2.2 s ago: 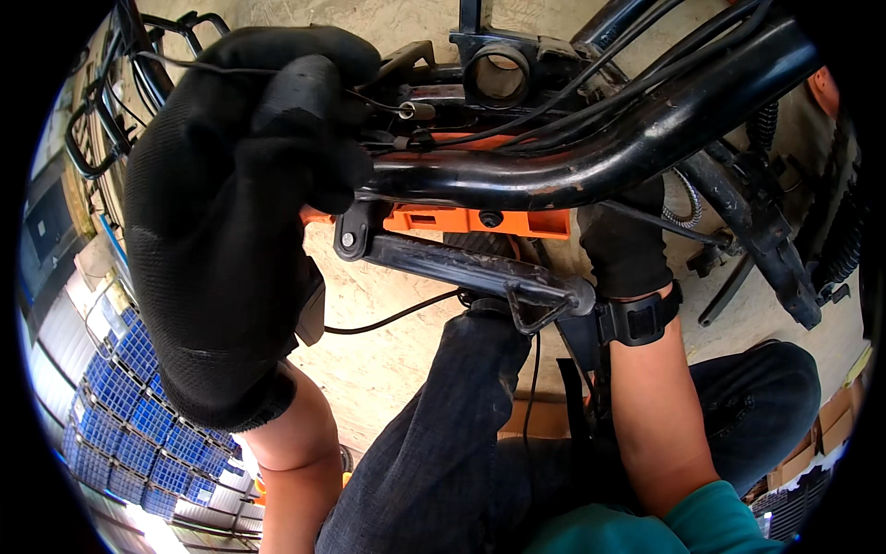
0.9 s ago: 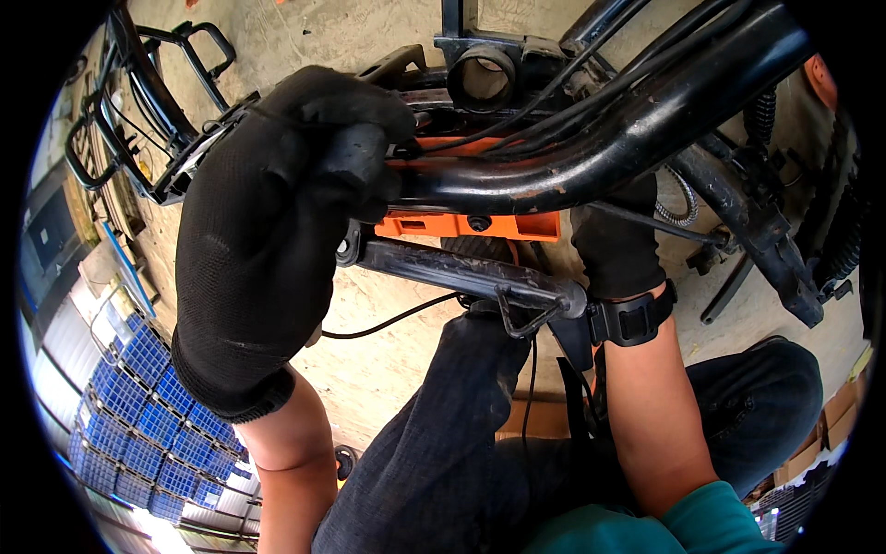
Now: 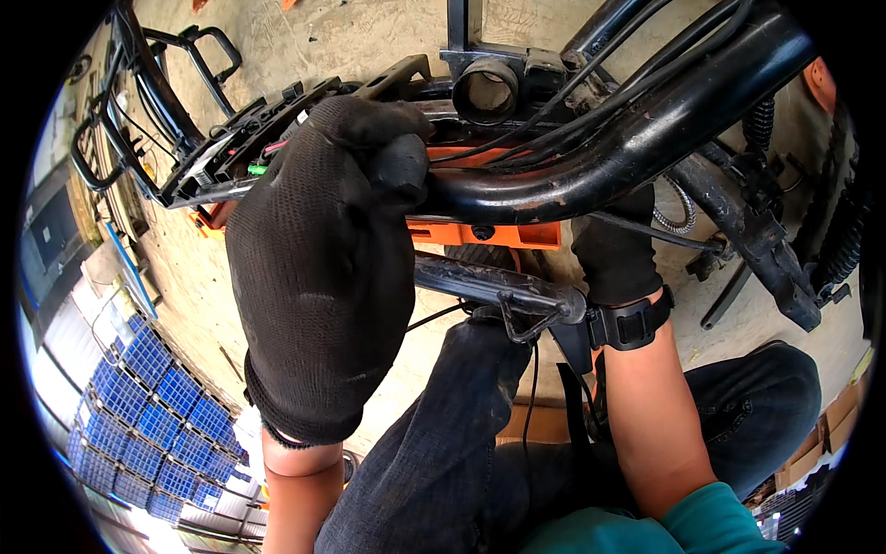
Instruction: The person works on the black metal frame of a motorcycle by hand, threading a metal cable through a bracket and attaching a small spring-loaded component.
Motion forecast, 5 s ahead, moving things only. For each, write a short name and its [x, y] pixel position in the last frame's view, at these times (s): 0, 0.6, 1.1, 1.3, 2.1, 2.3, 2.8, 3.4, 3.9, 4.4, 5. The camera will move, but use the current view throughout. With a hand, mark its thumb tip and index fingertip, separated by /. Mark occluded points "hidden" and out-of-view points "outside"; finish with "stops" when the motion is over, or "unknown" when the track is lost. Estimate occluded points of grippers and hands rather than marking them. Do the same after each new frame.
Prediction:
small coil spring with long wire hook: hidden hidden hidden [212, 288] [404, 319] [416, 314] [423, 307] stops
metal cable with coiled silver sheath: hidden hidden hidden hidden [692, 219] [692, 224] [687, 204] [652, 223] [651, 221] [625, 159] hidden
left hand: [405, 151]/[418, 133] [441, 115]/[462, 110] [74, 225]/[117, 129] [66, 315]/[66, 248] [379, 277]/[388, 274] [394, 272]/[401, 271] [388, 258]/[366, 248] [441, 278]/[442, 272] [465, 279]/[475, 263] [520, 278]/[526, 262] [394, 339]/[408, 286]

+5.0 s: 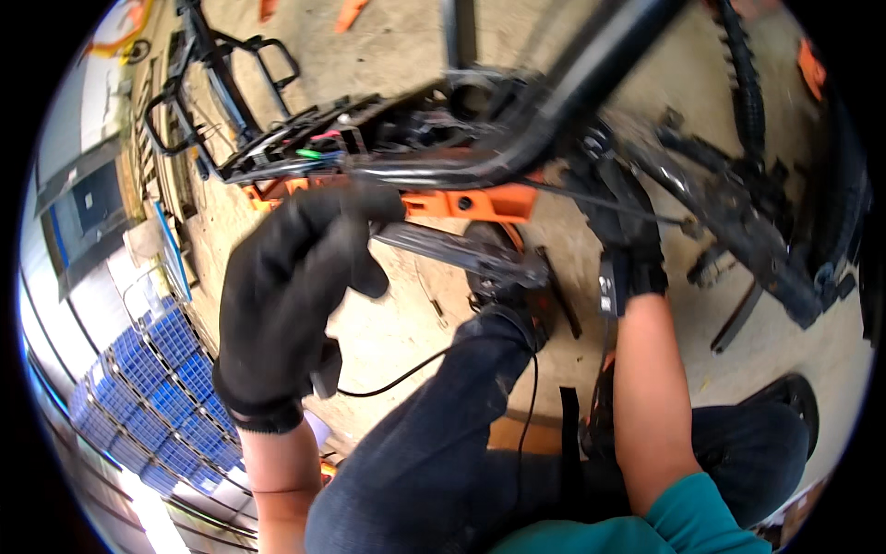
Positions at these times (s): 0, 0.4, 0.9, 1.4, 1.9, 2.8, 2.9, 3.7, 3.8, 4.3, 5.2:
metal cable with coiled silver sheath: hidden hidden hidden hidden hidden hidden hidden hidden [627, 195] [621, 215] [607, 194]
left hand: [355, 256]/[377, 231] [347, 225]/[370, 222] [352, 161]/[351, 110] [406, 143]/[442, 122] [404, 178]/[435, 162] [396, 153]/[422, 139] [394, 146]/[422, 130] [411, 107]/[419, 57] [419, 96]/[431, 56] [441, 90]/[435, 49] [470, 95]/[461, 68]
right hand: [603, 168]/[579, 149] [587, 193]/[578, 166] [605, 194]/[590, 176] [580, 202]/[585, 178] [566, 181]/[574, 160] [583, 167]/[565, 147] [578, 167]/[561, 147] [551, 155]/[535, 161] [548, 155]/[534, 164] [547, 156]/[532, 149] [632, 198]/[642, 174]

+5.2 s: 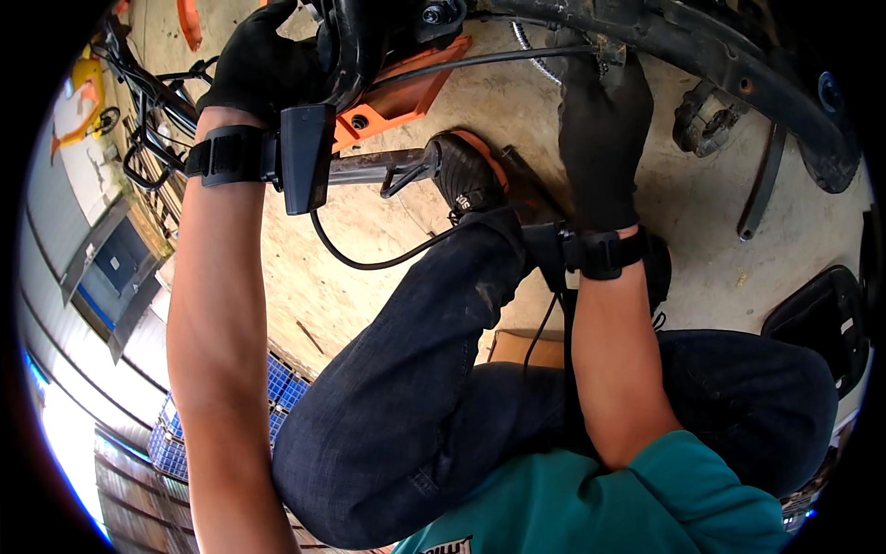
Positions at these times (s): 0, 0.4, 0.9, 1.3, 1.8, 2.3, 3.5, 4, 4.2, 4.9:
metal cable with coiled silver sheath: [540, 62] [547, 74] [529, 78] hidden hidden hidden hidden hidden hidden hidden
left hand: [350, 22]/[352, 3] [298, 6]/[342, 6] [285, 46]/[296, 12] [216, 121]/[246, 93] [328, 167]/[347, 138] [327, 168]/[339, 134] [431, 248]/[450, 234] unknown
right hand: [567, 57]/[578, 32] [565, 38]/outside [543, 74]/[535, 37] [570, 64]/[572, 42] [580, 69]/[569, 46] [619, 93]/[599, 57] [589, 85]/[576, 64] [556, 77]/[540, 62] [566, 80]/[545, 61] [561, 102]/[531, 64]

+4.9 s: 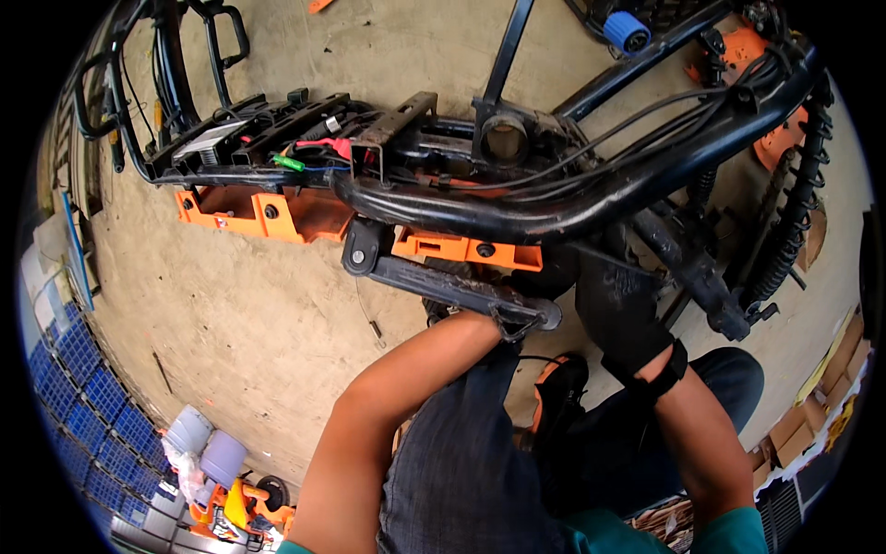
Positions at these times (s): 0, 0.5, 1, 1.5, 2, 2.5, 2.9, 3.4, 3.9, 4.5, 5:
right hand: [592, 271]/[587, 236] [657, 196]/[621, 137] [502, 175]/[477, 164] [489, 166]/[485, 158] [479, 169]/[473, 160] [485, 154]/[488, 137] [468, 160]/[472, 143] [470, 167]/[468, 159] [479, 167]/[483, 157] [470, 167]/[471, 158] [470, 168]/[469, 161]

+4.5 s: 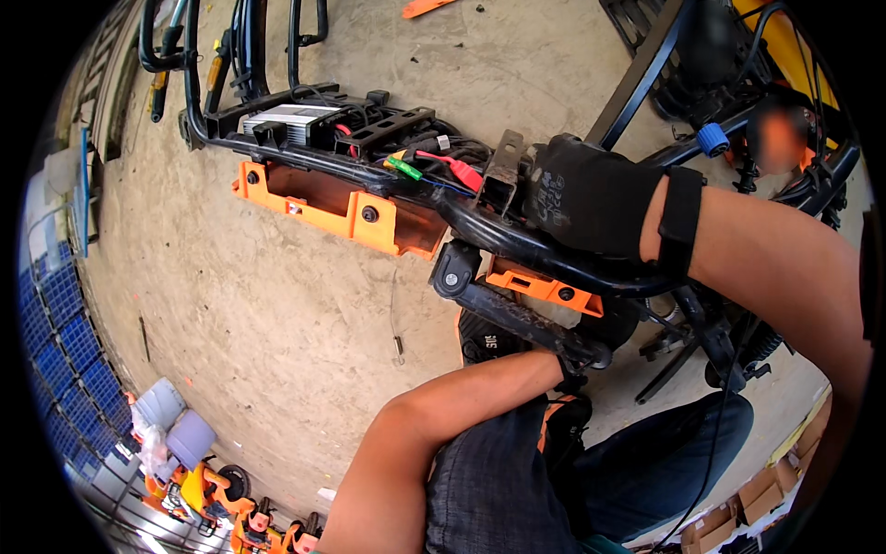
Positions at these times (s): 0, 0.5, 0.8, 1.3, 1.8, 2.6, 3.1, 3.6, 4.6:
metal cable with coiled silver sheath: [663, 316] [663, 313] [657, 312] [652, 309] [651, 314] [656, 312] [653, 298] [632, 318] hidden
left hand: [608, 291]/[618, 284] [606, 297]/[617, 289] [606, 298]/[616, 290] [603, 299]/[615, 290] [606, 301]/[619, 292] [598, 277]/[611, 265] [584, 274]/[594, 263] [613, 292]/[623, 288] [596, 272]/[595, 258]
right hand: [551, 212]/[550, 203] [552, 213]/[549, 206] [554, 215]/[548, 208] [553, 210]/[545, 202] [557, 201]/[547, 194] [623, 390]/[616, 370] [654, 307]/[643, 289] [655, 315]/[635, 292] [612, 258]/[608, 242]

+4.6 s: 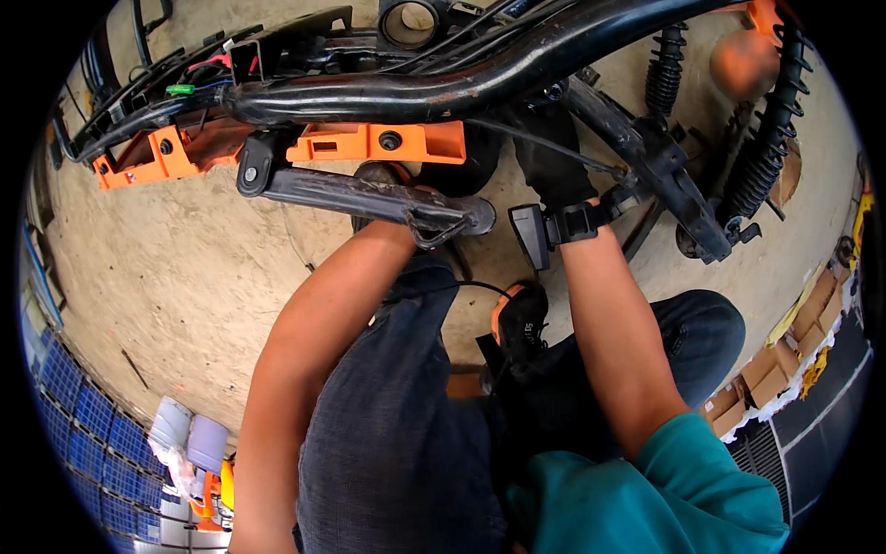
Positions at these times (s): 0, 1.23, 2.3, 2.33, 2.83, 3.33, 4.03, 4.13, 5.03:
left hand: [485, 129]/[481, 113] [507, 131]/[510, 112] [311, 323]/[331, 259] [269, 313]/[295, 234] [294, 30]/outside [326, 71]/[331, 41] [317, 72]/[315, 50] [328, 64]/[330, 36] outside
right hand: [511, 112]/[501, 94] [498, 126]/[510, 104] [502, 127]/[512, 102] [503, 129]/[513, 105] [534, 106]/[520, 89] [512, 101]/[500, 95] [520, 103]/[505, 97] [508, 102]/[495, 97] [502, 105]/[502, 90]

